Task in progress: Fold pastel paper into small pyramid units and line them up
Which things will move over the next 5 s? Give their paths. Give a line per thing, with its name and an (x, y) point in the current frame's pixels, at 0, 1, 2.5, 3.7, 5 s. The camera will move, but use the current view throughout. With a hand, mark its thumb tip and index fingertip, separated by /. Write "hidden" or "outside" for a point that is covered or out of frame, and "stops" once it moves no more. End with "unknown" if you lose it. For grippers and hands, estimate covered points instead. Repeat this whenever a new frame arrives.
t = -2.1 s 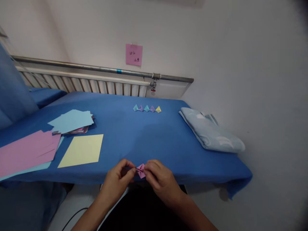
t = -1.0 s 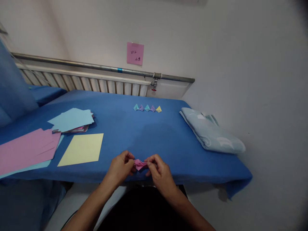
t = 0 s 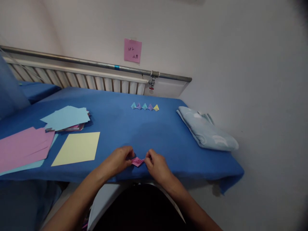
left hand: (130, 161)/(133, 159) (134, 161)/(140, 165) (134, 163)/(137, 164) (131, 161)/(135, 162) (134, 156)/(136, 158)
right hand: (148, 157)/(146, 160) (147, 159)/(140, 162) (145, 165)/(141, 164) (138, 165)/(137, 164) (145, 160)/(137, 158)

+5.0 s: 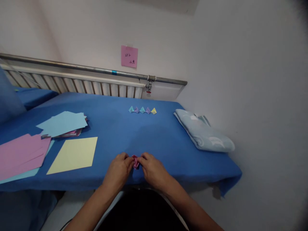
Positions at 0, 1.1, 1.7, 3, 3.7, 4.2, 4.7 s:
left hand: (132, 160)/(134, 162) (134, 171)/(134, 171) (128, 169)/(133, 170) (135, 161)/(133, 164) (136, 158)/(134, 162) (129, 166)/(133, 164) (135, 169)/(136, 170)
right hand: (143, 164)/(135, 163) (140, 170)/(137, 171) (144, 170)/(137, 172) (141, 158)/(140, 162) (144, 167)/(138, 166) (143, 170)/(136, 168) (142, 171)/(138, 171)

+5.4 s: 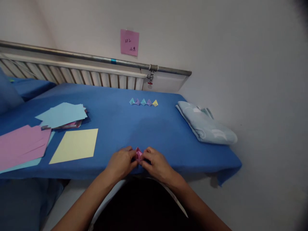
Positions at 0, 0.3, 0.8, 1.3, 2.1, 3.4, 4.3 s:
left hand: (137, 159)/(137, 160) (135, 162)/(137, 160) (129, 152)/(132, 152) (137, 150)/(134, 155) (127, 152)/(129, 151) (125, 157)/(132, 157) (126, 153)/(130, 154)
right hand: (141, 160)/(140, 163) (145, 161)/(140, 159) (149, 153)/(146, 154) (141, 150)/(140, 152) (143, 159)/(144, 157) (140, 150)/(138, 151) (153, 156)/(149, 156)

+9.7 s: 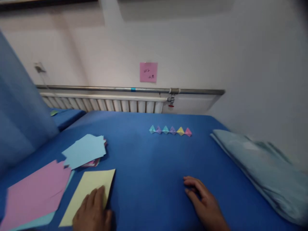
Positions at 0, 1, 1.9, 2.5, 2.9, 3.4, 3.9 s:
yellow square paper sheet: (92, 192) (85, 196) (148, 218) (153, 230) (153, 214) (153, 211) (153, 211)
left hand: (98, 210)/(100, 190) (91, 208)/(88, 203) outside outside (135, 223)/(137, 218) (137, 209)/(134, 203) (137, 210)/(133, 203)
right hand: (186, 187)/(182, 185) (182, 191)/(182, 186) (179, 203)/(176, 181) outside (178, 230)/(172, 214) (177, 221)/(173, 219) (175, 220)/(169, 223)

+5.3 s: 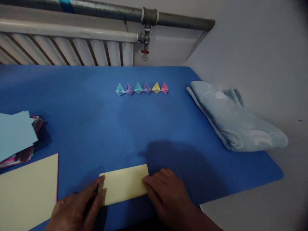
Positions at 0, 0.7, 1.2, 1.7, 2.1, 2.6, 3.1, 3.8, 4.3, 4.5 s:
right hand: (150, 183)/(144, 186) (150, 180)/(143, 183) (150, 181)/(142, 183) (150, 181)/(142, 182) (150, 181)/(143, 182) (149, 182)/(143, 184) (148, 187)/(143, 188) (148, 223)/(141, 196) (155, 216)/(149, 194) (154, 215)/(148, 195)

